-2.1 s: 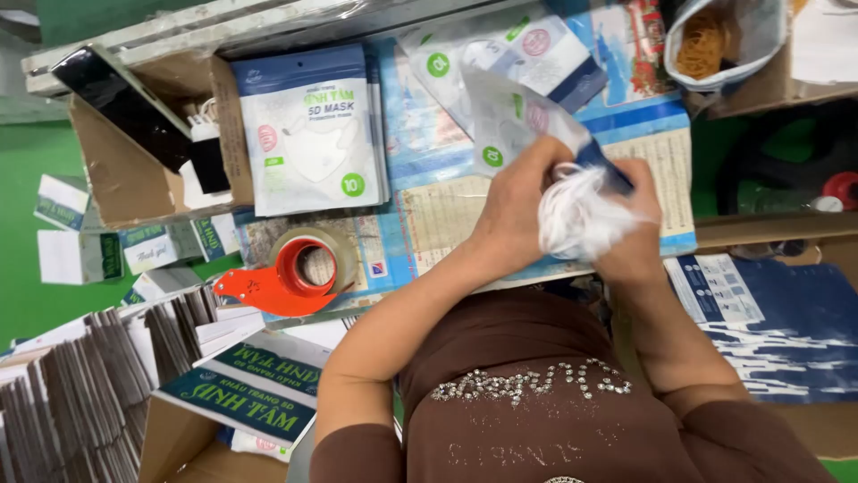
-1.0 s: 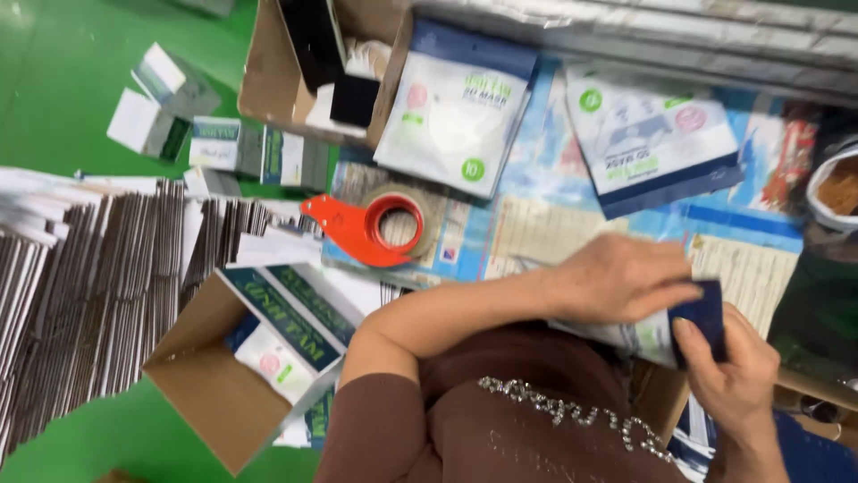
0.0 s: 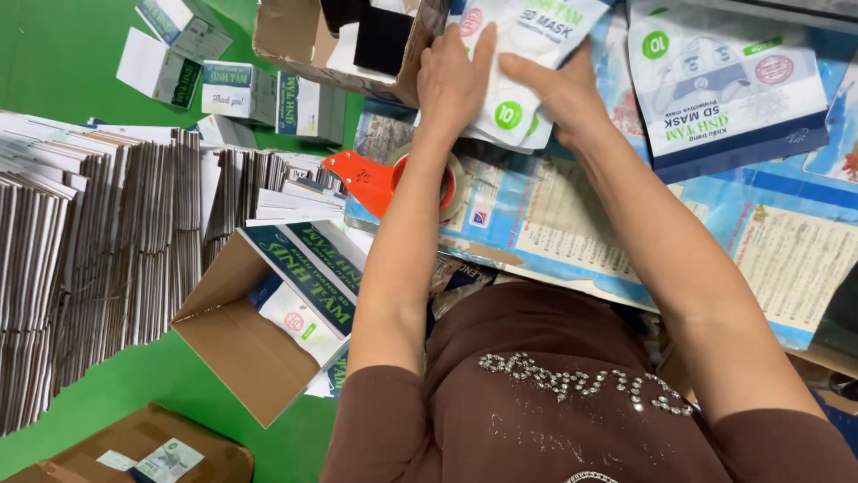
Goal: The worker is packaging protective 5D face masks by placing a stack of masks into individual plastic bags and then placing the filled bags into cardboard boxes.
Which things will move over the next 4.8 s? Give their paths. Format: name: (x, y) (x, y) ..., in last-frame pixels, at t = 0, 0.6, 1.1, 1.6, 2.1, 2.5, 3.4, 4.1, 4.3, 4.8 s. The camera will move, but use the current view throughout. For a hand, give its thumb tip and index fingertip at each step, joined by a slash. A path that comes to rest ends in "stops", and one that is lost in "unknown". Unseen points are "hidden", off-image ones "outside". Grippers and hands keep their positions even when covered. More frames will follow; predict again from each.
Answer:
red tape dispenser: (379, 182) (379, 182) (379, 182) (379, 182) (379, 182) (379, 182) (379, 182) (379, 182) (379, 182) (438, 198)
stack of filled mask bags: (516, 81) (631, 258) (598, 200) (210, 315) (327, 281) (371, 284) hidden hidden hidden hidden
printed white and teal carton: (268, 315) (268, 315) (268, 315) (268, 315) (268, 315) (268, 315) (332, 337) (296, 362) (299, 372) (313, 333)
left hand: (494, 35)/(457, 29) (582, 297)/(559, 173) (542, 241)/(552, 200) (164, 386)/(127, 360) (302, 314)/(298, 310) (346, 298)/(286, 260) (364, 332)/(337, 302) (224, 337)/(204, 334) (314, 282)/(284, 285) (307, 275)/(304, 299)
right hand: (509, 62)/(551, 23) (630, 299)/(713, 215) (733, 318)/(680, 211) (579, 263)/(569, 236) (607, 278)/(600, 255) (640, 285)/(638, 260) (387, 377)/(359, 343) (362, 335)/(336, 303) (365, 340)/(336, 316) (462, 242)/(458, 196)

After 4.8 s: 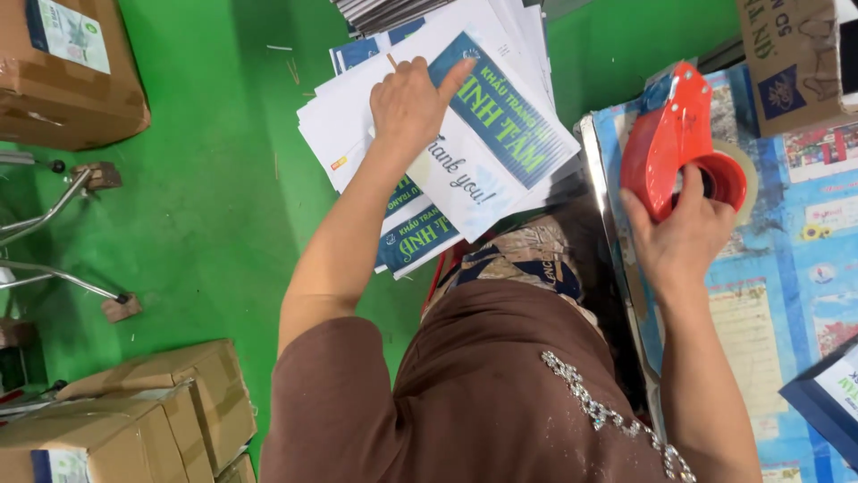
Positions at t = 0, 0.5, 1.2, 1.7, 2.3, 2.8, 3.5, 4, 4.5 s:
red tape dispenser: (680, 148) (513, 119) (517, 156) (527, 178) (598, 243) (535, 214) (723, 192) (803, 202) (803, 202)
printed white and teal carton: (483, 134) (464, 162) (464, 162) (464, 162) (465, 133) (388, 163) (822, 74) outside outside
left hand: (469, 70)/(424, 85) (443, 86)/(434, 90) (454, 87)/(464, 92) (417, 51)/(415, 61) (443, 91)/(427, 109) (333, 158)/(338, 159) outside (836, 387)/(848, 372) (835, 357)/(854, 314)
right hand: (622, 199)/(682, 164) (564, 147)/(565, 110) (558, 193)/(566, 148) (542, 181)/(557, 148) (621, 257)/(626, 224) (541, 221)/(564, 189) (680, 265)/(753, 222) outside unknown

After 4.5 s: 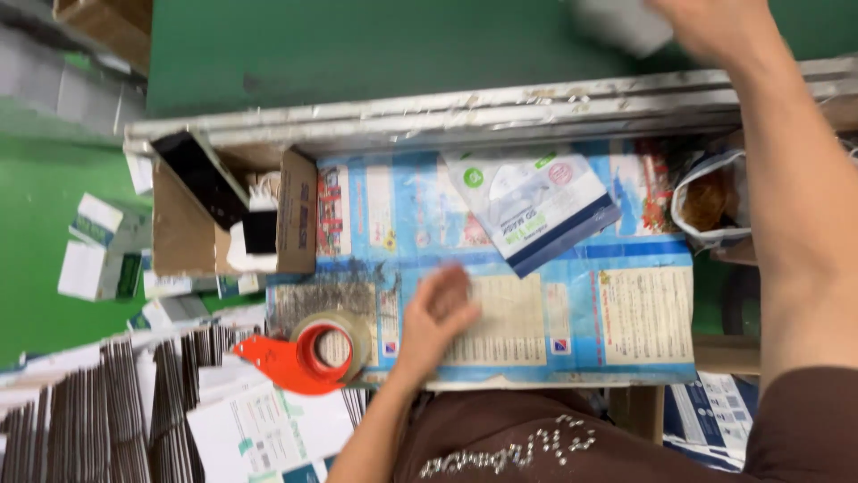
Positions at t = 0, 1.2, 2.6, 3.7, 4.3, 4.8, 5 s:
bunch of white masks: hidden (547, 371) (599, 295) hidden hidden hidden hidden
white and navy mask bag: (534, 205) (534, 205) (516, 236) (553, 381) (539, 389) (516, 369) (509, 360)
left hand: (474, 309)/(455, 268) (523, 366)/(531, 349) (539, 301)/(529, 300) (567, 390)/(566, 344) (551, 363)/(542, 353) (514, 322)/(509, 315) (492, 313)/(487, 280)

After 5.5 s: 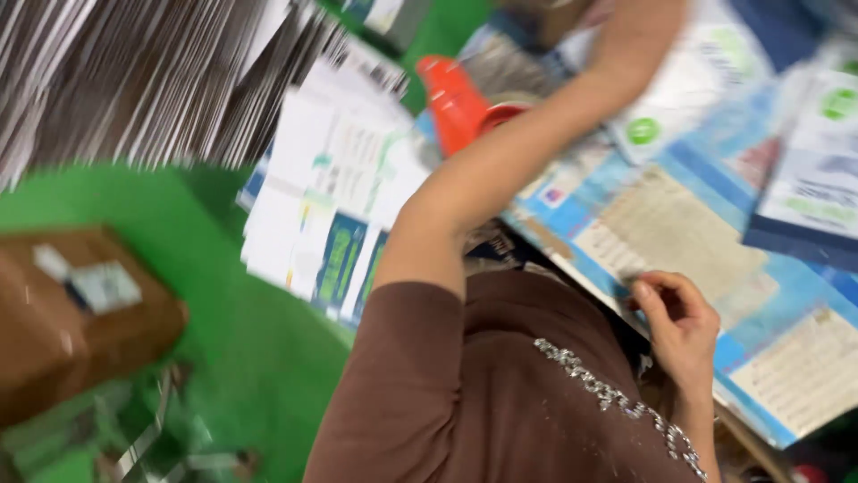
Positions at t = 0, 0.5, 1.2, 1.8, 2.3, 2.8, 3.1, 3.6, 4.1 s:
red tape dispenser: (466, 111) (466, 111) (466, 111) (466, 111) (466, 111) (466, 111) (466, 111) (466, 111) (567, 135)
white and navy mask bag: (697, 74) (482, 175) stops
printed white and teal carton: (342, 201) (363, 222) (338, 240) (342, 199) (359, 202) (351, 197) (358, 209) (383, 206) (394, 205)
left hand: (672, 46)/(677, 6) (314, 193)/(296, 190) (259, 272)/(260, 254) (277, 237)/(288, 199) (385, 181)/(371, 142) (291, 244)/(265, 214) (323, 243)/(284, 182) (358, 185)/(315, 159) (358, 179)/(322, 172)
right hand: (639, 285)/(641, 276) (446, 275)/(449, 255) (437, 269)/(443, 253) (400, 162)/(400, 87) (427, 265)/(389, 202) (405, 206)/(417, 129) (453, 149)/(438, 125) (489, 210)/(492, 183) (564, 159)/(557, 147)

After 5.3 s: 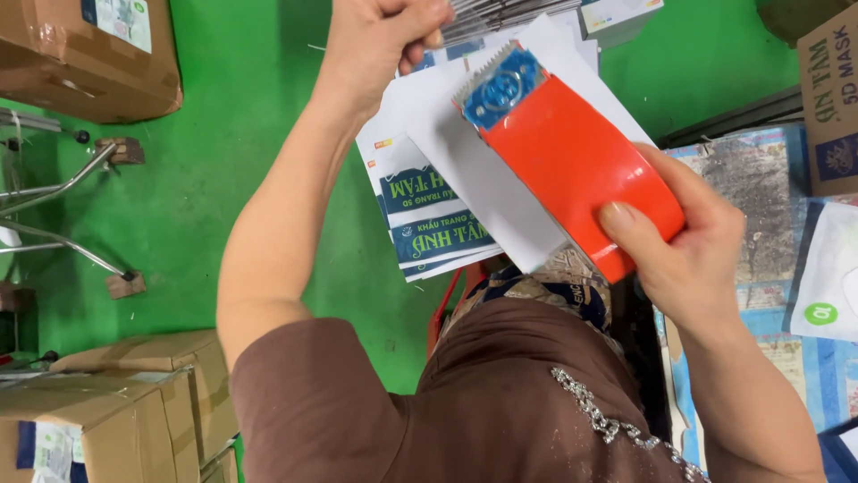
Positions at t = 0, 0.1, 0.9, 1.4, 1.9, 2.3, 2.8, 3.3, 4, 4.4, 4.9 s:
red tape dispenser: (576, 168) (566, 155) (612, 229) (582, 242) (667, 172) stops
printed white and teal carton: (496, 168) (496, 168) (483, 137) (465, 170) (432, 184) (380, 165) (525, 153) hidden hidden hidden (519, 134)
left hand: (442, 6)/(443, 23) (451, 12)/(449, 28) (407, 118)/(401, 83) (409, 144)/(392, 142) (306, 155)/(331, 155) (252, 156)/(270, 142) (508, 252)/(525, 233) (857, 395)/outside outside outside outside
right hand: (612, 209)/(629, 152) (594, 181)/(613, 130) (653, 258)/(654, 205) (545, 280)/(576, 246) (600, 261)/(651, 205) (468, 283)/(452, 260) (753, 277)/outside outside outside outside outside

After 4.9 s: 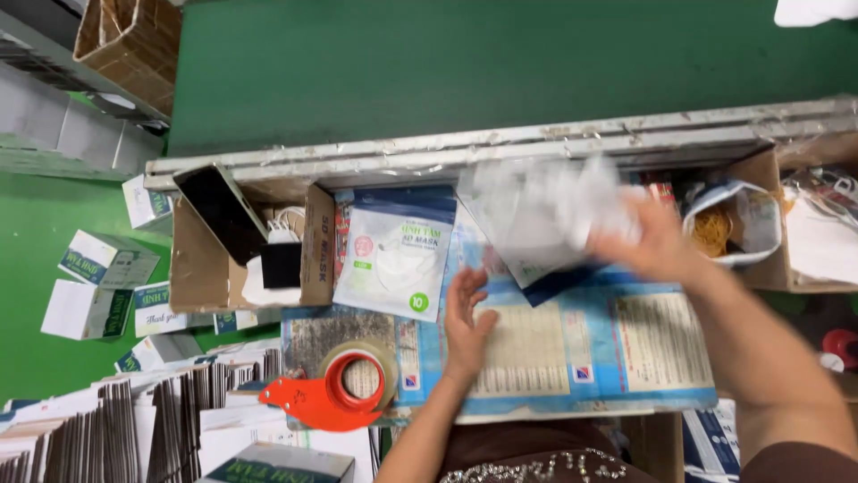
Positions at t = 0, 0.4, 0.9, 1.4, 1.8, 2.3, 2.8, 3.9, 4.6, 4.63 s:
bunch of white masks: (550, 204) (540, 364) (565, 400) (604, 391) (587, 418) (664, 307) (664, 316) hidden hidden hidden
white and navy mask bag: (536, 262) (536, 262) (536, 262) (536, 262) (536, 262) (542, 231) (539, 237) (603, 348) (607, 401) (606, 400)
left hand: (501, 310)/(479, 273) (526, 365)/(521, 334) (536, 435)/(542, 356) (554, 449)/(569, 396) (582, 429)/(591, 404) (572, 302)/(576, 286) (578, 297)/(579, 293) (631, 403)/(630, 374) (631, 410)/(625, 400) (629, 409)/(622, 400)
right hand: (590, 238)/(583, 214) (553, 413)/(549, 323) (583, 397)/(583, 358) (604, 430)/(611, 368) (576, 395)/(575, 346) (634, 318)/(620, 305) (622, 323)/(631, 297) (610, 373)/(607, 353) (623, 402)/(625, 387) (623, 402)/(624, 386)

